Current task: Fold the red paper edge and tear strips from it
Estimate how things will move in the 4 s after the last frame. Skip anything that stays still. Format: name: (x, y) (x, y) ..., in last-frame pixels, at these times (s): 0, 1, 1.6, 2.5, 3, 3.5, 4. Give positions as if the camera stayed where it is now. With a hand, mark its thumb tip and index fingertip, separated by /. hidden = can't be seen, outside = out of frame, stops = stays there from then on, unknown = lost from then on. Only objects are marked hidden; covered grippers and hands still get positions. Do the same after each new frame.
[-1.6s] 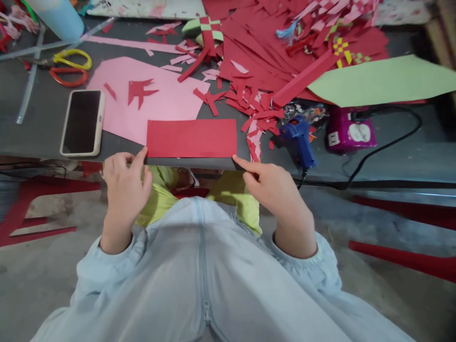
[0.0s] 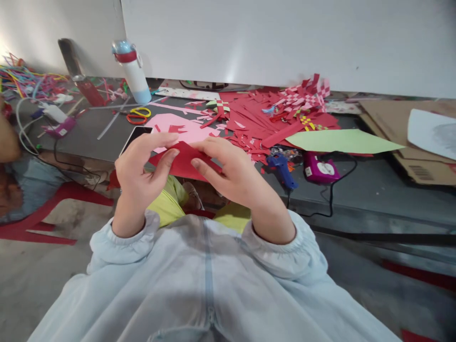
red paper sheet: (185, 161) (209, 200) (209, 199) (212, 203) (212, 203) (212, 204) (211, 197)
left hand: (174, 153)/(177, 142) (194, 174)/(191, 153) (199, 176)/(199, 179) (207, 176)/(206, 180) stops
right hand: (192, 163)/(181, 155) (201, 182)/(197, 164) (203, 175)/(204, 175) (208, 176)/(207, 175) (207, 174)/(210, 175) (207, 178)/(210, 177) (207, 172)/(211, 176)

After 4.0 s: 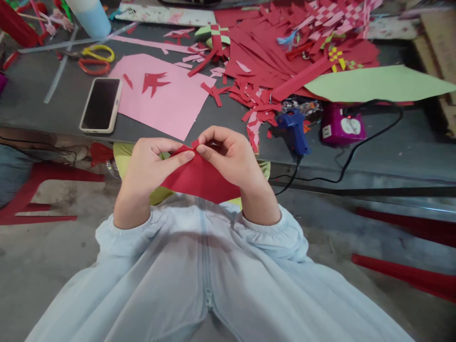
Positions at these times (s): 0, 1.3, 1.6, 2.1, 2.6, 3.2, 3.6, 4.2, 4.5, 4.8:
red paper sheet: (200, 178) (190, 171) (188, 156) (192, 158) (192, 163) (191, 161) (192, 162) (190, 157) (190, 155) (191, 145)
narrow red paper strip: hidden (199, 144) (214, 119) (215, 117) (217, 118) (215, 113) (217, 117) (209, 114) (215, 111) (219, 100)
left hand: (193, 154)/(191, 159) (180, 144)/(180, 141) (173, 142)/(170, 140) (190, 138)/(179, 136) (189, 138)/(176, 135) (183, 134)/(174, 134) (183, 135)/(174, 135) (182, 135)/(171, 134) (183, 129)/(173, 130) (184, 118)/(174, 119)
right hand: (192, 146)/(198, 149) (195, 153)/(202, 155) (209, 130)/(212, 136) (212, 129)/(213, 135) (212, 134)/(212, 139) (210, 132)/(208, 138) (208, 130)/(212, 139) (207, 133)/(207, 143) (210, 130)/(211, 136) (212, 118)/(211, 125)

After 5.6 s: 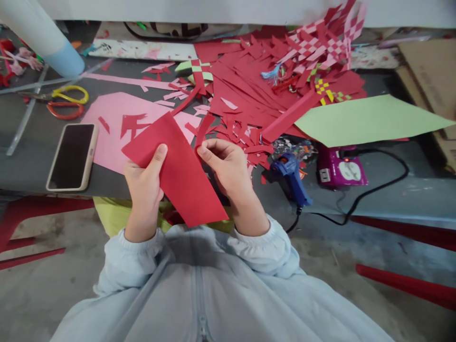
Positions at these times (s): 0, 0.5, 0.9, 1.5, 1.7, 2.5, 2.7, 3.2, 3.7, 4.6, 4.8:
red paper sheet: (178, 171) (179, 167) (180, 168) (177, 169) (175, 169) (181, 168) (171, 157) (168, 157) (167, 157) (164, 159) (163, 159)
narrow red paper strip: (204, 128) (195, 126) (199, 129) (193, 129) (187, 130) (201, 131) (196, 120) (200, 122) (196, 122) (198, 120) (205, 119)
left hand: (165, 144)/(159, 144) (168, 144)/(158, 141) (169, 147)/(157, 144) (163, 146)/(152, 144) (162, 147)/(152, 146) (177, 161)/(166, 157) (174, 161)/(163, 156) (173, 162)/(161, 160) (172, 162)/(161, 162) (171, 161)/(157, 163) (171, 161)/(156, 163)
right hand: (196, 148)/(198, 153) (198, 153)/(197, 154) (195, 155)/(200, 159) (195, 164)/(199, 165) (191, 161)/(197, 163) (198, 152)/(199, 157) (197, 157)/(198, 160) (198, 159)/(199, 161) (196, 156)/(198, 161) (199, 161)/(199, 163) (198, 157)/(200, 161)

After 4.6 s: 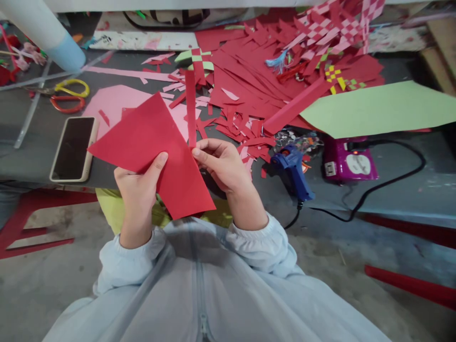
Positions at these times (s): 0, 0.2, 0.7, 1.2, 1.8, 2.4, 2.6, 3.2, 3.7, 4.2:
red paper sheet: (158, 150) (158, 150) (152, 151) (164, 157) (151, 141) (142, 135) (140, 135) (142, 136) (135, 136) (135, 126)
narrow red paper strip: (191, 109) (198, 108) (206, 111) (177, 111) (185, 103) (192, 102) (189, 102) (189, 111) (201, 102) (190, 128)
left hand: (166, 153)/(152, 155) (165, 153)/(151, 155) (161, 153)/(148, 152) (173, 162)/(157, 153) (171, 159)/(161, 158) (170, 155)/(158, 156) (168, 155)/(156, 157) (167, 154)/(155, 156) (164, 153)/(150, 154) (170, 158)/(158, 156)
right hand: (191, 151)/(194, 155) (191, 148)/(196, 152) (190, 159)/(195, 158) (188, 150)/(190, 144) (191, 150)/(196, 154) (192, 154)/(194, 155) (192, 156)/(192, 153) (193, 151)/(198, 154) (192, 159)/(192, 156) (190, 154)/(195, 152)

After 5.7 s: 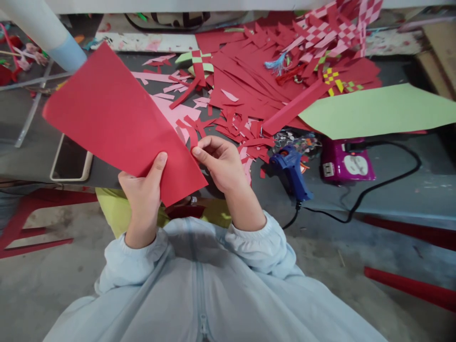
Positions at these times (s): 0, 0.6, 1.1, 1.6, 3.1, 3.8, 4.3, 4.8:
red paper sheet: (128, 126) (114, 120) (113, 123) (124, 122) (94, 110) (143, 158) (171, 187) (177, 181)
narrow red paper strip: (192, 135) (187, 135) (190, 138) (191, 140) (189, 139) (187, 143) (186, 137) (189, 134)
left hand: (164, 152)/(152, 153) (160, 153)/(145, 153) (158, 153)/(131, 146) (168, 155)/(148, 143) (161, 152)/(147, 149) (155, 154)/(138, 155) (160, 164)/(156, 170) (163, 163)/(160, 172)
right hand: (191, 149)/(196, 153) (190, 157)/(195, 159) (191, 156)/(193, 156) (189, 152)/(194, 155) (190, 152)/(194, 155) (186, 163)/(194, 158) (189, 150)/(193, 152) (192, 146)/(195, 148)

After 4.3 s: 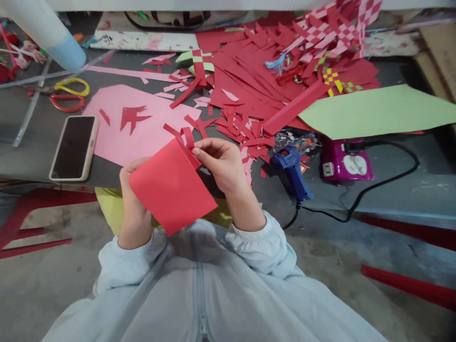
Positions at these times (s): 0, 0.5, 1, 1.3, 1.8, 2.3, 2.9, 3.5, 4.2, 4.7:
red paper sheet: (172, 186) (179, 181) (175, 183) (176, 184) (174, 181) (175, 183) (171, 181) (172, 182) (172, 182) (166, 178)
narrow red paper strip: (187, 136) (190, 134) (193, 137) (195, 139) (192, 134) (192, 137) (193, 134) (188, 136) (195, 136) (200, 132)
left hand: (161, 163)/(157, 169) (165, 162)/(161, 171) (160, 166)/(161, 160) (162, 166)/(163, 158) (161, 165)/(159, 156) (156, 167)/(158, 158) (150, 167)/(155, 156) (158, 167)/(155, 156) (154, 165)/(153, 157) (150, 164)/(150, 155)
right hand: (191, 150)/(194, 151) (194, 145)/(196, 147) (195, 155)/(196, 158) (194, 156)/(198, 158) (195, 154)/(193, 152) (191, 154)/(193, 157) (190, 157)/(192, 161) (193, 155)/(197, 156) (197, 151)/(200, 153) (199, 148)/(202, 150)

